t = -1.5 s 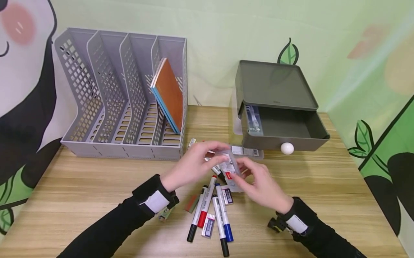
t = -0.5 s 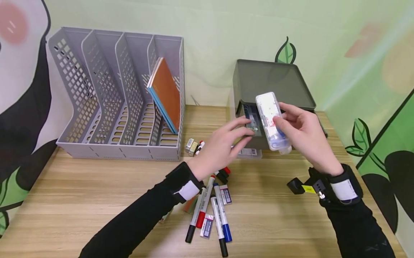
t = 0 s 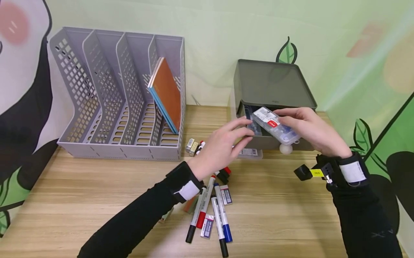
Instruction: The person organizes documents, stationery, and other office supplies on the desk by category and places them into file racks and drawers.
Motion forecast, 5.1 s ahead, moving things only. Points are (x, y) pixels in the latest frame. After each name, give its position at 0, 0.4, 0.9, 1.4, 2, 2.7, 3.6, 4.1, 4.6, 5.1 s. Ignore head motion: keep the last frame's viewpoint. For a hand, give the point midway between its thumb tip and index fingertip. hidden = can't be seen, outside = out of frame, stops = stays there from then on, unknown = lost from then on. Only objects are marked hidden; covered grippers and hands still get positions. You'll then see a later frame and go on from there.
clear plastic case with red label: (275, 126) (281, 122) (267, 122) stops
clear plastic case with white barcode label: (248, 153) (248, 153) (248, 153) (248, 153) (248, 153) (239, 152) (241, 153) (242, 158) (241, 164) (234, 169)
left hand: (247, 137) (246, 137) (247, 137) (244, 136) (221, 147) (222, 151) (225, 154) (226, 159) (229, 158) (219, 156)
right hand: (268, 116) (274, 114) (270, 117) (270, 116) (249, 157) (242, 160) (244, 161) (246, 162) (242, 161) (236, 168)

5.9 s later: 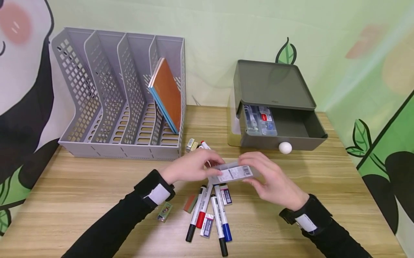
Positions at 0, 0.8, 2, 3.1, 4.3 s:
clear plastic case with white barcode label: (233, 173) (238, 152) (296, 129) (288, 123) (281, 121)
left hand: (220, 168) (230, 165) (252, 136) stops
right hand: (237, 169) (242, 150) (288, 113) (278, 123) (275, 125)

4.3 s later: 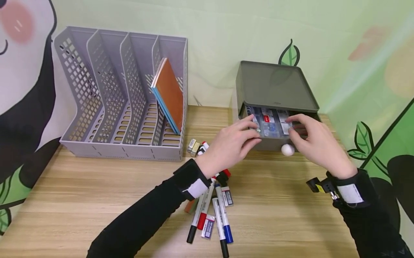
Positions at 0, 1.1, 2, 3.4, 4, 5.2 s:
dark gray drawer with white knob: (285, 134) (285, 134) (285, 133) (282, 125) (279, 121) (277, 115)
left hand: (253, 139) (240, 147) (241, 146) (243, 139) (241, 133) (239, 126)
right hand: (278, 126) (274, 146) (274, 145) (276, 136) (271, 131) (269, 123)

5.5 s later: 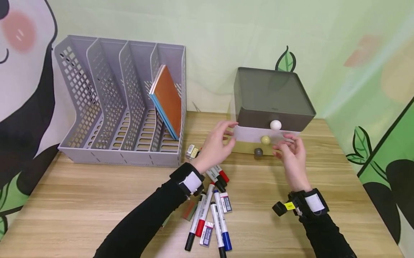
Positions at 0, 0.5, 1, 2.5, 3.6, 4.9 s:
white drawer with yellow knob: (267, 135) (267, 135) (266, 135) (267, 142) (271, 149) (272, 154)
left hand: (232, 131) (230, 133) (232, 134) (232, 144) (232, 159) (204, 189)
right hand: (273, 139) (263, 140) (257, 138) (268, 148) (266, 161) (223, 189)

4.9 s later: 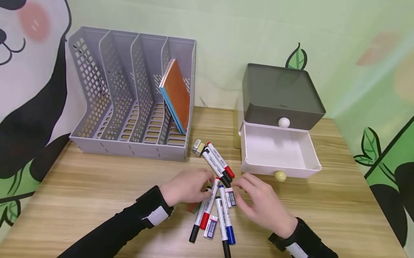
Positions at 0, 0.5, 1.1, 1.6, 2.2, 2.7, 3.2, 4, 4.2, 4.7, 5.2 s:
white marker with black cap: (200, 215) (201, 215) (197, 212) (216, 185) (226, 169) (233, 169) (273, 150) (263, 144) (261, 143) (248, 144) (248, 144)
left hand: (209, 184) (208, 187) (206, 183) (216, 161) (221, 144) (227, 141) (245, 147) (246, 162) (246, 163) (246, 163) (236, 162)
right hand: (229, 184) (224, 188) (227, 184) (224, 176) (222, 173) (228, 172) (262, 150) (254, 142) (252, 141) (249, 145) (250, 147)

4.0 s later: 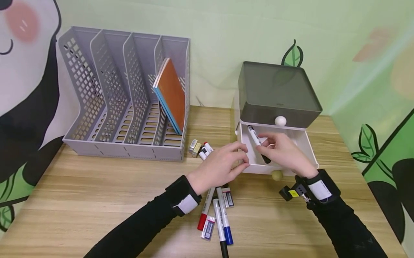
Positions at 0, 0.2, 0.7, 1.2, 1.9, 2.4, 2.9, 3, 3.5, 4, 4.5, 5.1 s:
white marker with black cap: (259, 144) (256, 143) (243, 144) stops
white marker with red cap: (207, 204) (207, 204) (207, 204) (207, 204) (207, 204) (204, 204) (203, 201) (203, 199) (213, 168) (226, 159) (239, 160) (263, 147)
left hand: (243, 162) (243, 162) (242, 162) (232, 162) (209, 195) (203, 197) (202, 196) (202, 194) (211, 169) (223, 162) (234, 161) (236, 156)
right hand: (251, 142) (248, 140) (245, 144) (246, 146) (231, 179) (228, 183) (229, 183) (229, 183) (231, 178) (235, 158) (233, 154) (255, 135)

